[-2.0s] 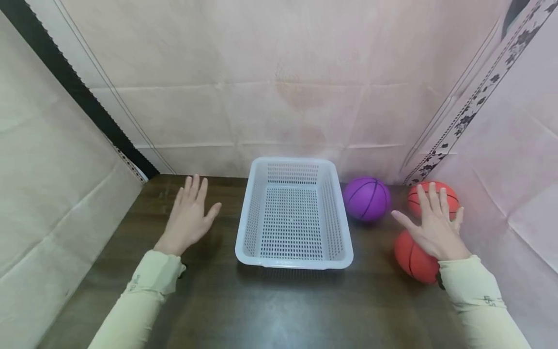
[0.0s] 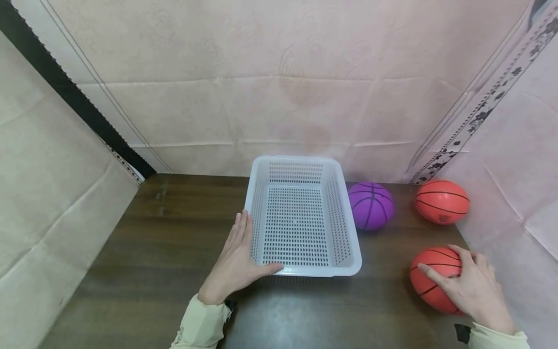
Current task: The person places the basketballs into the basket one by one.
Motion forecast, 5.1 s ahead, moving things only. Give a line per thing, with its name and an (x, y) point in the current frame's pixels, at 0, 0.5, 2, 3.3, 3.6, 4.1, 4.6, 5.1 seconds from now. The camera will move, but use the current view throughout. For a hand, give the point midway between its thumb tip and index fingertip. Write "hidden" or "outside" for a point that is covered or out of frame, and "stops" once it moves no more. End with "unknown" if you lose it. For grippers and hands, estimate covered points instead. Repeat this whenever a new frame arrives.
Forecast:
orange toy basketball: (441, 279) (437, 274) (389, 229) (337, 228) (329, 230) (319, 234) (315, 237) (314, 239)
right hand: (436, 256) (435, 251) (389, 217) (334, 220) (324, 222) (309, 227) (305, 230) (303, 232)

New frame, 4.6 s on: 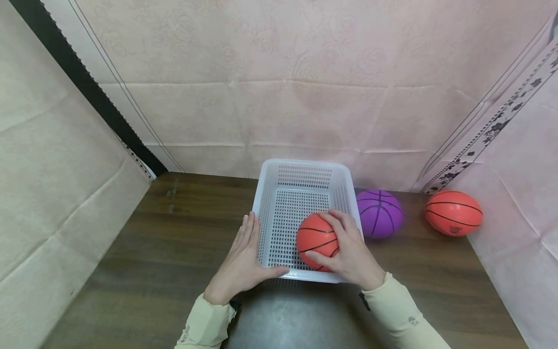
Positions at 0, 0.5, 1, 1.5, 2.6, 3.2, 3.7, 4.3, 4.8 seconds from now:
right hand: (311, 234) (309, 236) (307, 238) (318, 231) (393, 202) (389, 205) (386, 207) stops

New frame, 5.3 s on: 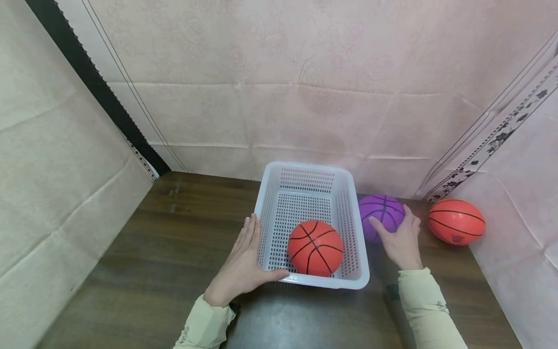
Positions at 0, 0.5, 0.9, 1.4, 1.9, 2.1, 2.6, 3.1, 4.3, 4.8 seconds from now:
purple toy basketball: (382, 218) (389, 209) (390, 200) (381, 195) (374, 192) (368, 192) (353, 194) (345, 196) (323, 202) (323, 202)
right hand: (390, 211) (400, 203) (399, 197) (389, 193) (382, 189) (375, 189) (359, 191) (349, 193) (384, 193) (423, 196)

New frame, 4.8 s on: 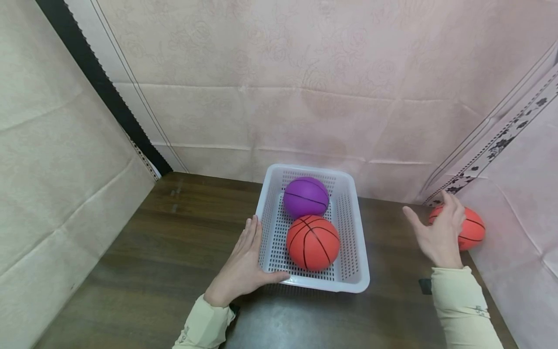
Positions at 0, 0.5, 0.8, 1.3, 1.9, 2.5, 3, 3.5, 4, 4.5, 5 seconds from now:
orange toy basketball: (457, 227) (457, 227) (457, 227) (456, 226) (456, 226) (456, 226) (456, 225) (455, 225) (457, 227) (451, 223) (436, 220)
right hand: (424, 200) (451, 208) (457, 213) (461, 219) (463, 225) (461, 224) (460, 224) (460, 223) (462, 224) (457, 221) (441, 219)

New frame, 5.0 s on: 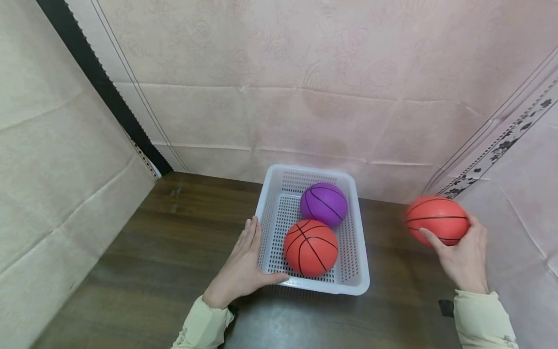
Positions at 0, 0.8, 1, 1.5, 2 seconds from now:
orange toy basketball: (438, 222) (409, 225) (395, 227) (359, 241) (338, 226)
right hand: (443, 221) (413, 223) (397, 229) (359, 243) (346, 234)

